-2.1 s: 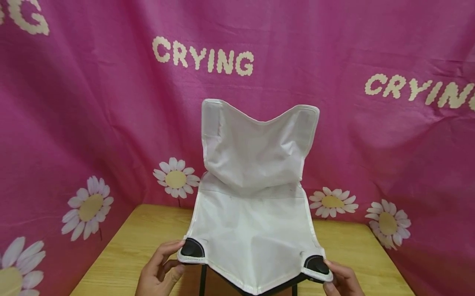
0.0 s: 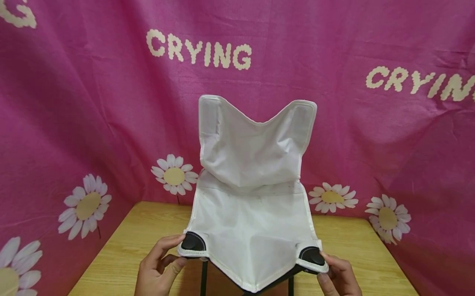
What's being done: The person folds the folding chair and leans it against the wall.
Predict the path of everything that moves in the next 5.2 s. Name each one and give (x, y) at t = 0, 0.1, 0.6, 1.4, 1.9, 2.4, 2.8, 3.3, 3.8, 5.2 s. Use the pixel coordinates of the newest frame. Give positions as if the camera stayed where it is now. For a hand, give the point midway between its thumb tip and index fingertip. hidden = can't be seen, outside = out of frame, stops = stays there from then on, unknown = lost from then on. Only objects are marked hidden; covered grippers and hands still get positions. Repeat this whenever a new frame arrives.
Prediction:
right hand: (322, 257) (322, 257) (320, 256) (319, 255) (319, 255) (319, 253) (318, 253) (316, 250) stops

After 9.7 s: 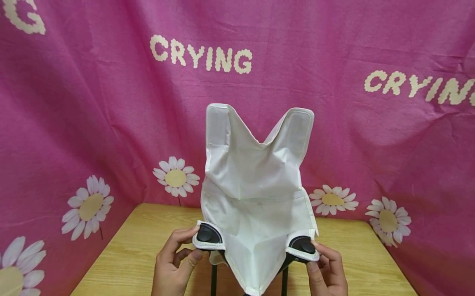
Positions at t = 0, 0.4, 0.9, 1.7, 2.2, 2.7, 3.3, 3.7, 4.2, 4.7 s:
right hand: (312, 245) (312, 246) (311, 245) (309, 243) (308, 243) (307, 243) (304, 240) stops

